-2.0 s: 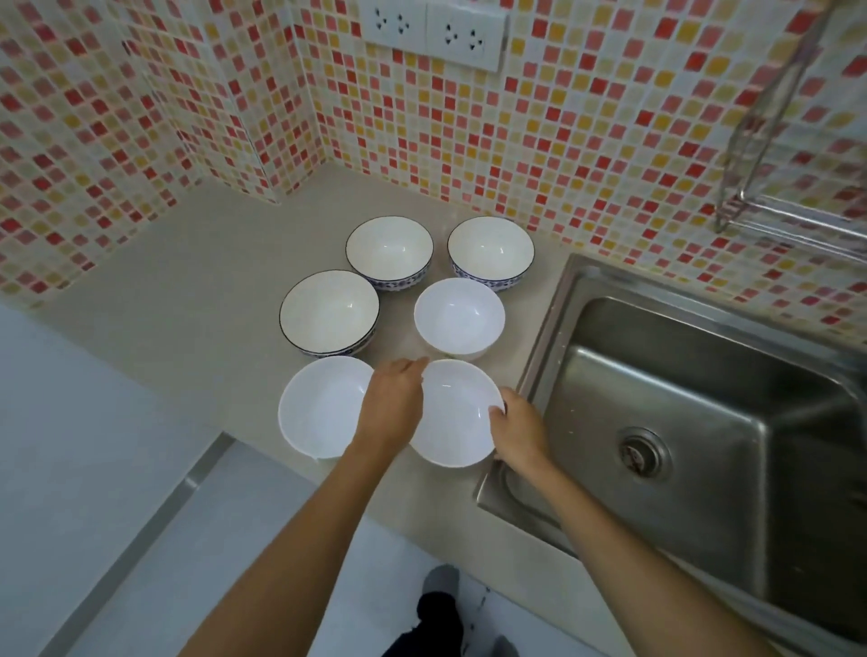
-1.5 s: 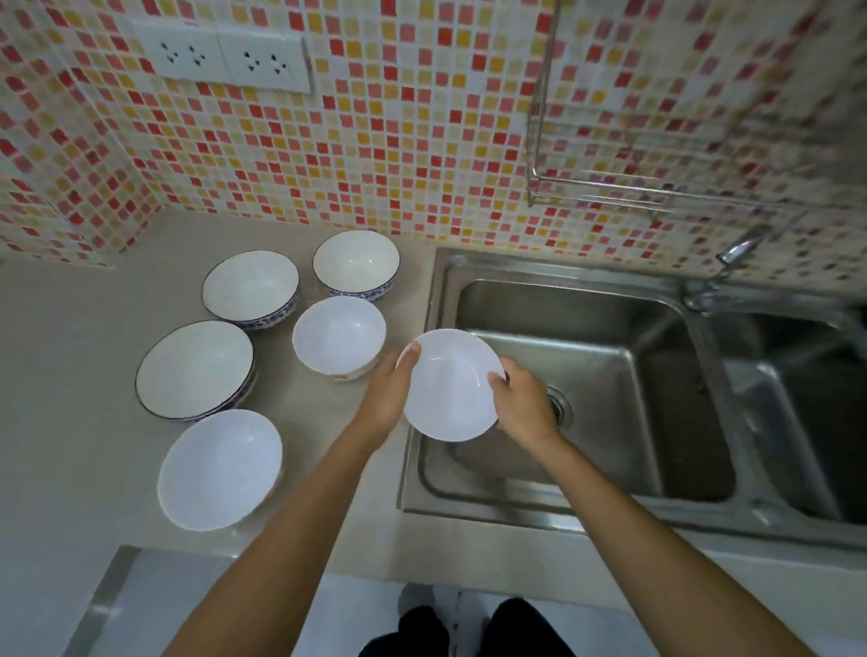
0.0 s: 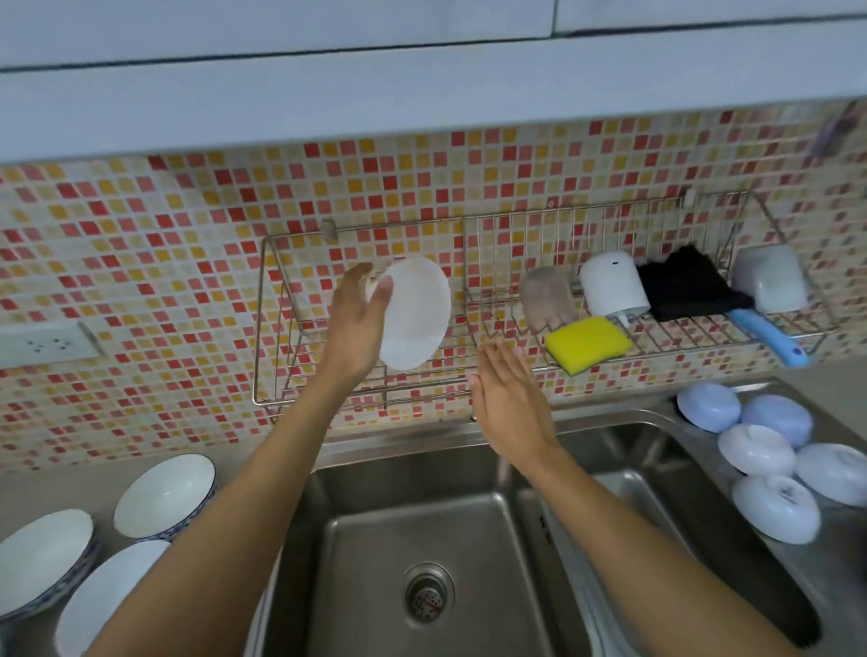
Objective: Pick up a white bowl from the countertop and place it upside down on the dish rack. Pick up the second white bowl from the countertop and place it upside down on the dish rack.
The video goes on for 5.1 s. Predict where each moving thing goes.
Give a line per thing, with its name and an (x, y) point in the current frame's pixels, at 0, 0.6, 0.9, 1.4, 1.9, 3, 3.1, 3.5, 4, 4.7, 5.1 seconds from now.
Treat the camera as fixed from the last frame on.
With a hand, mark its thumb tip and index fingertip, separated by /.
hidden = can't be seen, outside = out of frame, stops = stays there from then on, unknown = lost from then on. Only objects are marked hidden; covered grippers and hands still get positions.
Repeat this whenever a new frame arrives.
white bowl with cartoon print: (409, 313) (435, 330) (438, 337) stops
white bowl with small printed design: outside outside outside outside outside outside outside outside (222, 515) (311, 363) (335, 323)
left hand: (387, 276)/(375, 264) (446, 372)/(442, 307) (448, 354)/(442, 313) (436, 352)/(427, 314) (413, 392)/(398, 355) outside outside outside (142, 507)/(157, 493) (231, 334)/(256, 327) (348, 335)/(318, 284)
right hand: (475, 377)/(483, 354) (477, 380)/(486, 352) (477, 379)/(487, 351) (474, 380)/(485, 351) (468, 391)/(488, 351) outside outside outside (261, 499)/(267, 483) (389, 353)/(386, 378) (398, 386)/(407, 372)

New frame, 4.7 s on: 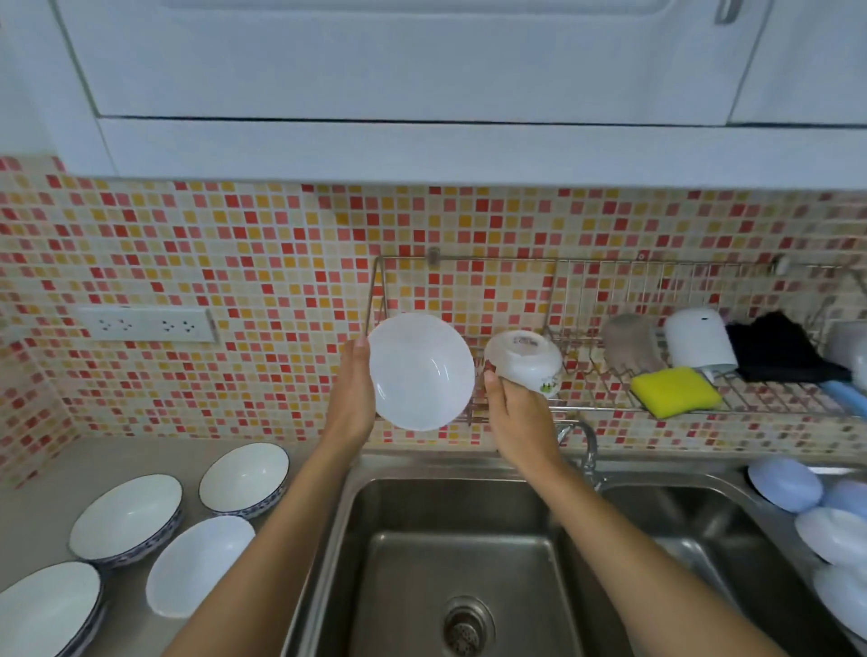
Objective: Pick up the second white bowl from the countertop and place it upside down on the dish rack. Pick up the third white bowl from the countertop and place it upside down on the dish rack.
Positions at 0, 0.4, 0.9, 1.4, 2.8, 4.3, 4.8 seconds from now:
white bowl with small printed design: (420, 371) (438, 338) (429, 364) (415, 361) stops
white bowl with orange cartoon print: (198, 565) (198, 565) (198, 565) (198, 565) (198, 565) (420, 479) (477, 368)
left hand: (370, 334)/(381, 332) (451, 351)/(430, 303) (439, 393)/(428, 342) (432, 375)/(421, 349) (201, 532)/(185, 509) (389, 477)/(386, 436) (429, 345)/(442, 330)
right hand: (493, 372)/(482, 396) (490, 405)/(493, 394) (489, 410)/(492, 397) (492, 405)/(493, 394) (276, 538)/(305, 493) (457, 513)/(459, 481) (554, 412)/(557, 389)

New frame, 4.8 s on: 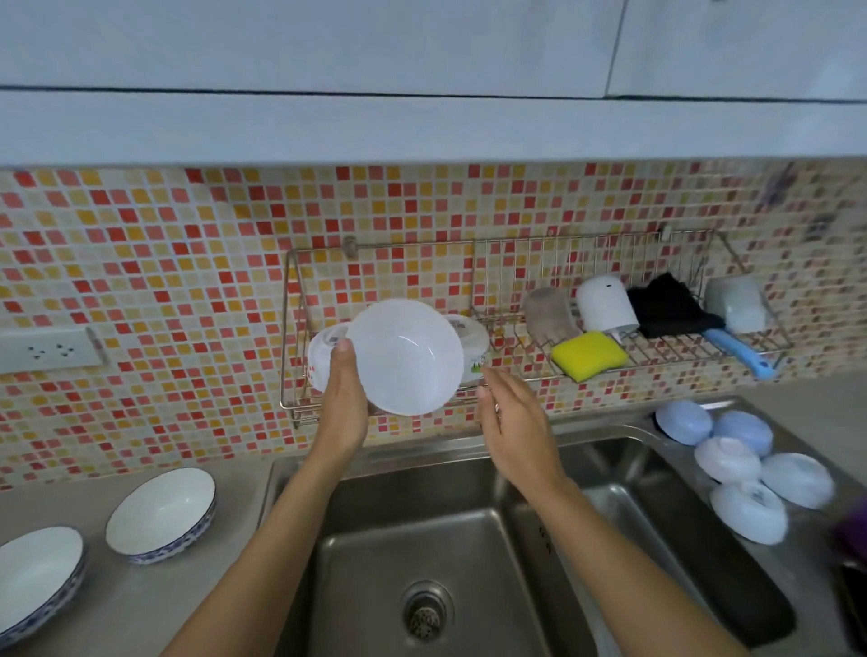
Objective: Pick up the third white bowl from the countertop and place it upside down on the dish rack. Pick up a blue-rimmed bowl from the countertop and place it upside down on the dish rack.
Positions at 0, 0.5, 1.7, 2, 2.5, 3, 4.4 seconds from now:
white bowl with orange cartoon print: (404, 356) (451, 297) (451, 343) stops
blue-rimmed bowl with patterned bands: outside outside outside outside outside outside (238, 520)
left hand: (350, 338)/(363, 321) (454, 320)/(425, 270) (425, 336)/(404, 300) (374, 343)/(365, 330) (348, 419)/(319, 382) outside (154, 521)/(162, 509)
right hand: (483, 389)/(484, 367) (486, 385)/(503, 357) (478, 375)/(497, 352) (449, 357)/(464, 323) (387, 452)/(402, 401) (101, 643)/(138, 591) (276, 539)/(272, 523)

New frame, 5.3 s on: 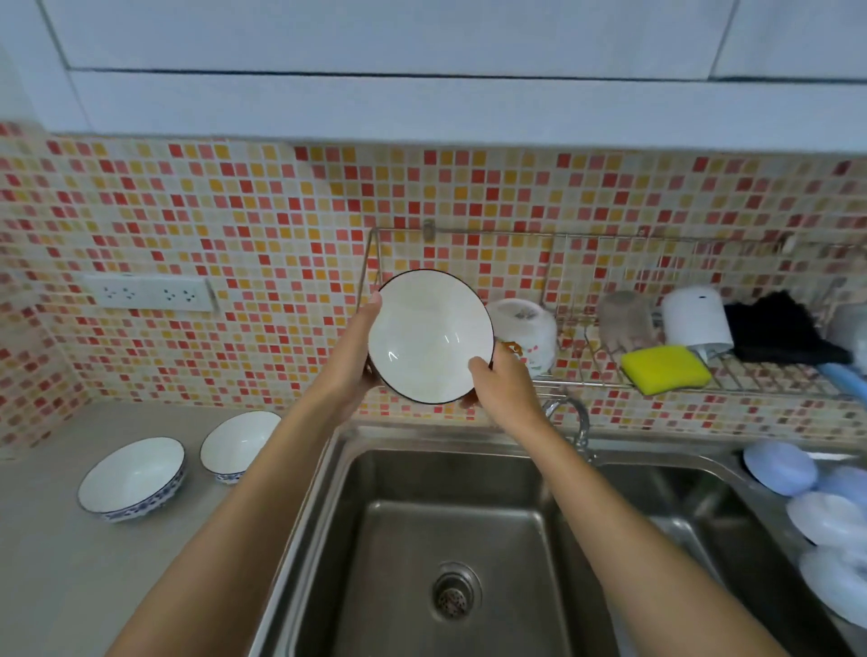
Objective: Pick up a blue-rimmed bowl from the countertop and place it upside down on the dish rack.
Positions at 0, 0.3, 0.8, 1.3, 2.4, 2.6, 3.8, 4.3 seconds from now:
blue-rimmed bowl with patterned bands: (429, 336) (434, 288) (424, 304) (420, 320) (425, 321) (427, 325) (423, 335) (418, 338)
left hand: (377, 297)/(400, 301) (428, 246)/(405, 236) (446, 345)/(439, 282) (436, 359)/(437, 301) (436, 359)/(437, 298) (433, 365)/(438, 304) (431, 371)/(442, 312) (424, 344)/(413, 315)
right hand: (477, 357)/(466, 344) (497, 333)/(516, 309) (492, 362)/(517, 330) (490, 370)/(518, 344) stops

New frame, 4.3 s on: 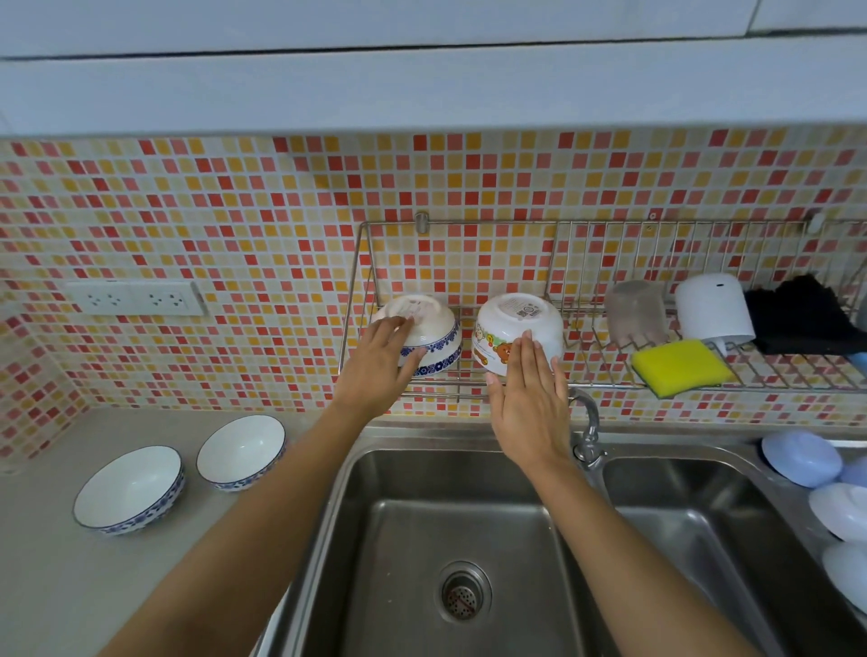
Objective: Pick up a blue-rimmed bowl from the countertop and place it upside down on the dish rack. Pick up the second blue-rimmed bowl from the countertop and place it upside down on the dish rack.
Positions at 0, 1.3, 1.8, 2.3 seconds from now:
blue-rimmed floral bowl: (130, 489) (130, 489) (140, 489) (166, 513)
left hand: (421, 345)/(409, 315) (72, 500)/(59, 498) (94, 510)/(109, 507) (113, 530)/(125, 522)
right hand: (493, 372)/(520, 345) (156, 508)/(186, 497) (159, 508)/(170, 514) (204, 536)/(200, 534)

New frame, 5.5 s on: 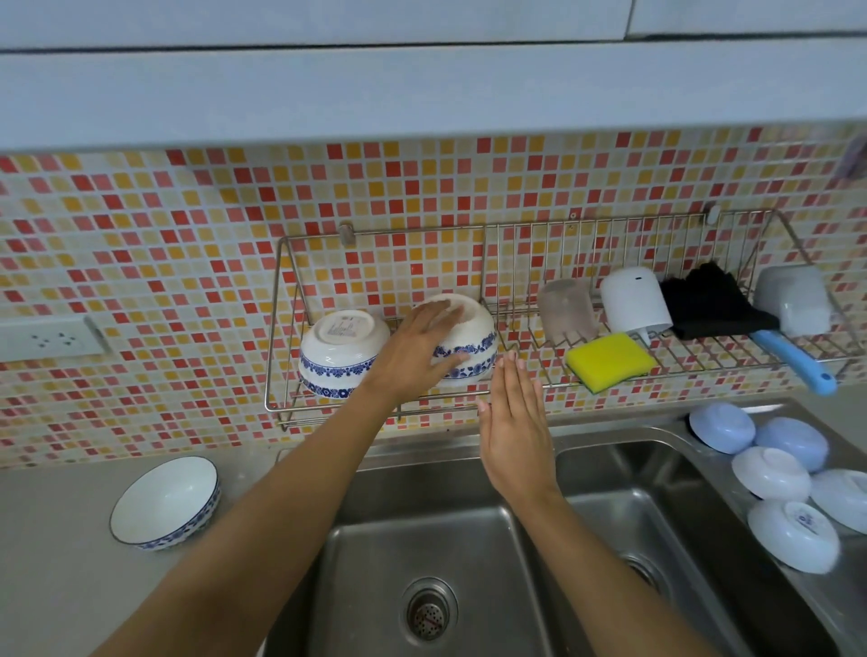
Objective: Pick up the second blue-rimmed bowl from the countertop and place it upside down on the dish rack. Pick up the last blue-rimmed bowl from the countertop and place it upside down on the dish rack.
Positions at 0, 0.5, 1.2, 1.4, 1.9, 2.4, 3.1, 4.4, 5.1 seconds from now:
blue-rimmed floral bowl: (165, 503) (165, 503) (165, 503) (165, 503) (174, 508) (220, 538) (331, 507) (344, 304) (346, 338)
left hand: (464, 354)/(459, 307) (391, 410)/(384, 363) (112, 519)/(95, 502) (113, 516)/(114, 515) (123, 543)/(139, 526) (172, 567)/(177, 547) (275, 500)/(287, 482) (380, 328)/(357, 283) (374, 376)/(354, 311)
right hand: (487, 400)/(504, 363) (451, 426)/(477, 382) (176, 524)/(214, 480) (174, 499)/(236, 485) (209, 520)/(209, 529) (263, 559)/(257, 565) (392, 520)/(381, 531) (428, 416)/(435, 376) (426, 416)/(435, 377)

